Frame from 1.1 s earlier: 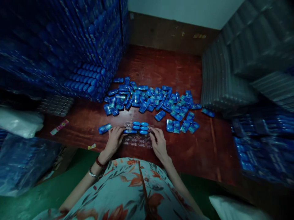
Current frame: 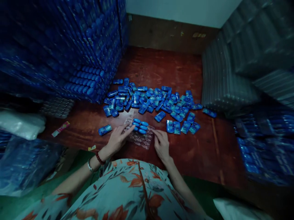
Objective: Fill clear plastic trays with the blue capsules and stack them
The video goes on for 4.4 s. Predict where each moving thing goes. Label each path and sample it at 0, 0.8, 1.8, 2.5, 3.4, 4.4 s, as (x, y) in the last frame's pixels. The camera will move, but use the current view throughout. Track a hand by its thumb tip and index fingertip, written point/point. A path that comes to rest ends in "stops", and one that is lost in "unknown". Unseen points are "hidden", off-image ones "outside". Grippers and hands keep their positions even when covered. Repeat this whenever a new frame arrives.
clear plastic tray with blue capsules: (138, 133) (137, 132) (138, 132) (138, 129) (139, 126) (139, 126)
blue capsule: (105, 130) (123, 133) (133, 134) (133, 132) (134, 125) (134, 125)
blue capsule: (160, 116) (150, 138) (141, 137) (141, 133) (142, 127) (142, 127)
blue capsule: hidden hidden hidden hidden (136, 112) (130, 132)
blue capsule: (170, 126) (170, 126) (170, 126) (170, 126) (170, 126) (145, 134)
left hand: (126, 132)/(133, 125) (117, 138)/(127, 129) (132, 140)/(139, 136) (130, 134)/(136, 129) (139, 112)/(138, 110) (124, 135)/(130, 132)
right hand: (157, 135)/(151, 129) (154, 139)/(155, 134) (142, 140)/(138, 138) (145, 135)/(141, 130) (162, 129)/(162, 125) (150, 137)/(144, 133)

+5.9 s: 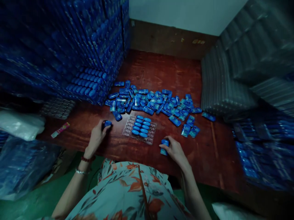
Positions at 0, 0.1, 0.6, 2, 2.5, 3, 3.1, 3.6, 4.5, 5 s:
blue capsule: (107, 123) (110, 131) (130, 133) (135, 136) (133, 138) (131, 140) stops
blue capsule: (164, 147) (160, 152) (147, 137) (143, 138) (142, 139) (140, 140) stops
blue capsule: (118, 116) (118, 116) (118, 116) (118, 116) (118, 116) (118, 116) (118, 116) (116, 124) (126, 115) (126, 116)
blue capsule: (175, 120) (175, 120) (175, 120) (175, 120) (175, 120) (175, 120) (175, 120) (160, 137) (151, 123) (151, 121)
left hand: (110, 126)/(108, 121) (113, 132)/(110, 129) (129, 135)/(132, 130) (131, 142)/(139, 137) (132, 143)/(139, 138) (120, 128)/(121, 121) (117, 119)/(114, 115) (115, 126)/(115, 123) (124, 115)/(126, 111) (122, 117)/(126, 114)
right hand: (161, 143)/(163, 139) (158, 146)/(159, 143) (151, 140)/(148, 135) (151, 141)/(140, 138) (146, 142)/(138, 138) (176, 128)/(177, 122) (179, 123)/(181, 119) (163, 139)/(163, 134) (159, 123)/(151, 121) (155, 122)/(151, 119)

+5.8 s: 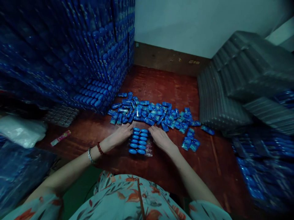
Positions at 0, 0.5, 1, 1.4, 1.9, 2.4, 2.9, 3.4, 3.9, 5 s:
blue capsule: hidden (114, 120) (106, 126) (104, 138) (121, 135) (127, 134) stops
blue capsule: hidden hidden (118, 125) (151, 130) (153, 140) (151, 139) stops
blue capsule: hidden hidden hidden (127, 124) (127, 124) (127, 124) (127, 124) (127, 124) (126, 125) (127, 139)
blue capsule: (187, 144) (187, 144) (187, 144) (187, 144) (187, 144) (187, 144) (187, 144) (187, 144) (187, 142) (152, 144)
left hand: (130, 132)/(131, 134) (117, 118)/(116, 112) (111, 127)/(105, 121) (106, 136)/(106, 132) (119, 137)/(120, 133) (124, 136)/(126, 133) (124, 136)/(127, 136) (125, 128)/(124, 127) (124, 126)/(126, 121) (122, 143)/(126, 142)
right hand: (155, 133)/(148, 131) (137, 122)/(135, 119) (118, 128)/(115, 119) (153, 124)/(151, 122) (155, 142)/(155, 141) (157, 140)/(155, 139) (155, 140)/(154, 139) (153, 140)/(158, 141) (185, 140)/(190, 138) (155, 147)/(152, 147)

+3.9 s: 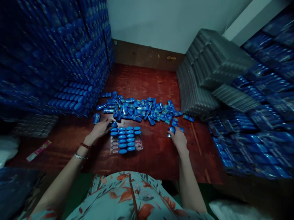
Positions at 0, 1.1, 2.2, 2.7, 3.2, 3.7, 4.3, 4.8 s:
blue capsule: (113, 125) (113, 138) (110, 133) stops
blue capsule: (171, 131) (138, 138) (134, 137) stops
blue capsule: (96, 119) (96, 119) (97, 119) (89, 132) (87, 137) (103, 144) (111, 139) (114, 137)
blue capsule: (151, 120) (151, 120) (149, 126) (148, 145) (138, 144) (134, 145) (134, 143) (137, 141)
left hand: (111, 127)/(113, 121) (109, 143)/(114, 142) (101, 125)/(102, 121) (94, 132)/(92, 127) (83, 139)/(86, 136) (101, 147)/(102, 144) (111, 145)/(115, 144) (114, 137)/(118, 135)
right hand: (170, 130)/(174, 127) (142, 141)/(140, 142) (150, 129)/(152, 121) (149, 144)/(152, 141) (145, 147)/(139, 143) (139, 147)/(135, 143) (143, 146)/(135, 141) (153, 119)/(153, 116)

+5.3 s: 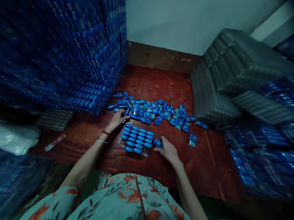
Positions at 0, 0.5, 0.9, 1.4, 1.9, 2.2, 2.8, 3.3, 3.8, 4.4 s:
blue capsule: (124, 114) (112, 125) (113, 142) (122, 144) (124, 143) stops
blue capsule: (158, 144) (153, 154) (148, 150) (149, 150) (148, 147) stops
blue capsule: hidden (129, 115) (129, 115) (129, 115) (129, 115) (129, 115) (125, 117) (109, 144) (121, 146) (121, 147)
blue capsule: (158, 120) (158, 120) (158, 120) (158, 120) (158, 120) (158, 120) (162, 144) (158, 158) (151, 153) (147, 151)
left hand: (129, 116)/(127, 112) (110, 127)/(110, 125) (111, 144)/(108, 141) (115, 148)/(121, 142) (124, 149)/(128, 148) (121, 142)/(129, 137) (126, 121)/(127, 112) (111, 145)/(110, 142) (117, 149)/(124, 145) (119, 150)/(127, 145)
right hand: (156, 148)/(159, 140) (156, 156)/(158, 152) (156, 156)/(145, 149) (155, 154)/(145, 147) (151, 152)/(145, 145) (164, 125)/(162, 120) (159, 142)/(164, 138) (159, 160)/(158, 158) (152, 155)/(151, 150) (148, 152)/(143, 153)

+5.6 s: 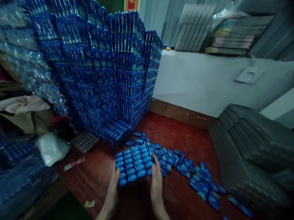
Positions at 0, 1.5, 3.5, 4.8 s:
clear plastic tray with blue capsules: (135, 164) (118, 120) stops
stack of clear plastic trays: (85, 142) (85, 142) (140, 187) (98, 150)
empty clear plastic tray: hidden hidden (145, 191) (150, 197)
left hand: (121, 164)/(120, 154) (98, 155)/(96, 150) (146, 196)/(133, 162) (95, 153)/(78, 150)
right hand: (153, 165)/(154, 154) (142, 175)/(139, 173) (151, 181)/(148, 184) (138, 197)/(136, 196)

